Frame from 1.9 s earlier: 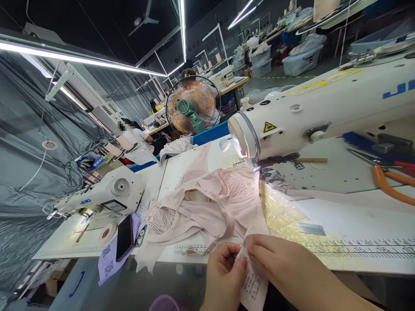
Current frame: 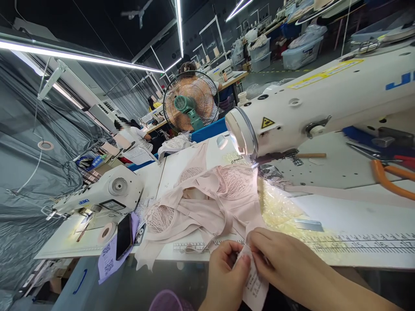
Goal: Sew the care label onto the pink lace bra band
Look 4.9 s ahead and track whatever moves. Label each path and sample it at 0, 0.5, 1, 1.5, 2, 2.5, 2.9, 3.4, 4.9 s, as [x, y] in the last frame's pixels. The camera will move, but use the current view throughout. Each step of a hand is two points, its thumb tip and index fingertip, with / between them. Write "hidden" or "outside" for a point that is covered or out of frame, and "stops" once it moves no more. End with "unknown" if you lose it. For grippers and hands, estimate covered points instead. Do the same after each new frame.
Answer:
left hand: [250, 254]/[246, 253] [252, 253]/[247, 254] [252, 252]/[248, 255] [252, 250]/[247, 254] [250, 256]/[248, 257] [238, 256]/[233, 256] [240, 253]/[235, 254] [240, 263]/[242, 261] [247, 254]/[248, 244]
right hand: [258, 248]/[260, 259] [260, 248]/[262, 261] [261, 247]/[257, 259] [262, 247]/[261, 260] [259, 253]/[262, 266] [262, 221]/[258, 229] [249, 259]/[250, 269] [251, 264]/[254, 267] [260, 270]/[268, 276]

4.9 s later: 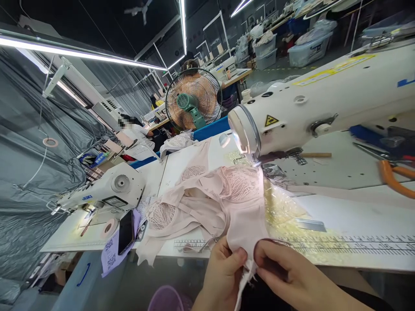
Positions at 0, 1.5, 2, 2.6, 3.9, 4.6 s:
left hand: [247, 251]/[248, 241] [255, 252]/[246, 245] [252, 250]/[244, 243] [248, 247]/[241, 239] [240, 253]/[228, 233] [242, 260]/[257, 265]
right hand: [260, 267]/[268, 274] [264, 249]/[267, 265] [262, 252]/[258, 261] [265, 256]/[268, 272] [246, 241]/[255, 260] [248, 241]/[260, 261]

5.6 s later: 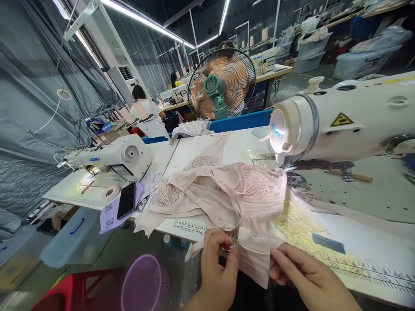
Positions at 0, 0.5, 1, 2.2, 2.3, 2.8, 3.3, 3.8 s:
pink lace bra with care label tab: [224, 200] [228, 204] [218, 195] [230, 200] [231, 198] stops
small flat metal blade: [329, 244] [329, 244] [329, 244] [314, 225] [316, 237] [289, 235] stops
left hand: [230, 249]/[232, 247] [239, 265]/[245, 259] [248, 241]/[254, 231] [294, 282]/[289, 246] [296, 282]/[290, 246] [299, 270]/[293, 244] [299, 269]/[294, 244] [296, 267]/[292, 244]
right hand: [269, 250]/[274, 276] [273, 277]/[268, 293] [334, 256]/[331, 251] [312, 228]/[318, 243] [314, 236]/[327, 258] [298, 237]/[302, 256] stops

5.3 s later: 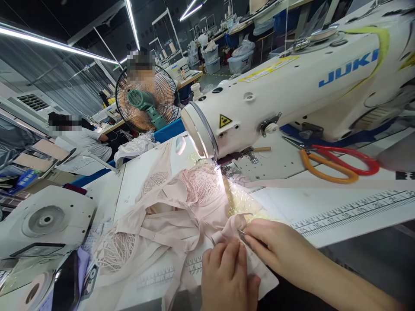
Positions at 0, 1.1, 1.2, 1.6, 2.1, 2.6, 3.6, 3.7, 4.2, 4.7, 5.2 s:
small flat metal blade: [243, 233] [242, 232] [243, 233] [242, 232] [244, 234] [245, 236] [248, 243] [247, 247] [241, 243] [240, 246] [238, 246]
left hand: [253, 272]/[246, 246] [251, 272]/[246, 246] [252, 272]/[247, 246] [251, 272]/[246, 246] [252, 272]/[247, 246] [252, 273]/[247, 247] [235, 259]/[240, 254] [233, 261]/[239, 256] [232, 263]/[238, 258] [234, 258]/[243, 265] [236, 258]/[247, 264]
right hand: [248, 233]/[259, 251] [249, 232]/[260, 249] [250, 234]/[261, 251] [249, 232]/[258, 248] [250, 234]/[259, 251] [252, 235]/[262, 253] [252, 239]/[264, 256] [253, 243]/[261, 259] [248, 235]/[255, 249] [250, 236]/[252, 248] [245, 234]/[250, 248]

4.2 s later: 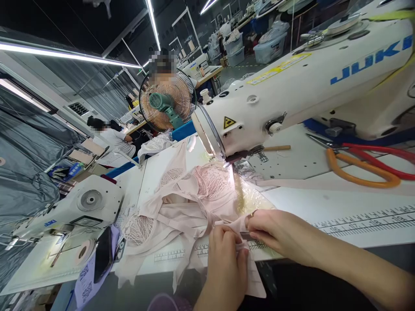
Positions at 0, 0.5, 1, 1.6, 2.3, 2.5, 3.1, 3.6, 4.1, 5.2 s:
small flat metal blade: [246, 235] [245, 238] [243, 237] hidden hidden hidden hidden hidden hidden [256, 242]
left hand: [237, 252]/[243, 247] [239, 247]/[247, 253] [240, 246]/[250, 253] [239, 245]/[247, 252] [237, 247]/[244, 252] [238, 248]/[248, 253] [237, 248]/[247, 252] [236, 249]/[248, 253] [236, 248]/[247, 252] [238, 244]/[244, 249]
right hand: [254, 229]/[260, 242] [257, 230]/[258, 240] [252, 227]/[255, 240] [224, 222]/[240, 228] [251, 235]/[252, 240] [255, 238]/[255, 244] [256, 239]/[257, 245] [256, 236]/[261, 246] [259, 240]/[261, 247] [268, 242]/[269, 253]

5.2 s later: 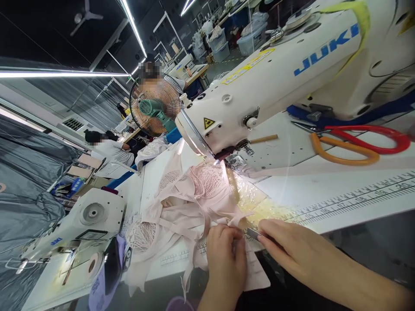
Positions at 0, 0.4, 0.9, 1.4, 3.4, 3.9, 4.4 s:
left hand: [237, 239]/[242, 242] [233, 238]/[234, 242] [233, 239]/[234, 245] [230, 237]/[233, 243] [231, 239]/[234, 242] [230, 237]/[234, 241] [232, 241]/[236, 246]
right hand: [263, 232]/[266, 243] [243, 237]/[246, 248] [246, 233]/[256, 251] [253, 235]/[274, 260] unknown

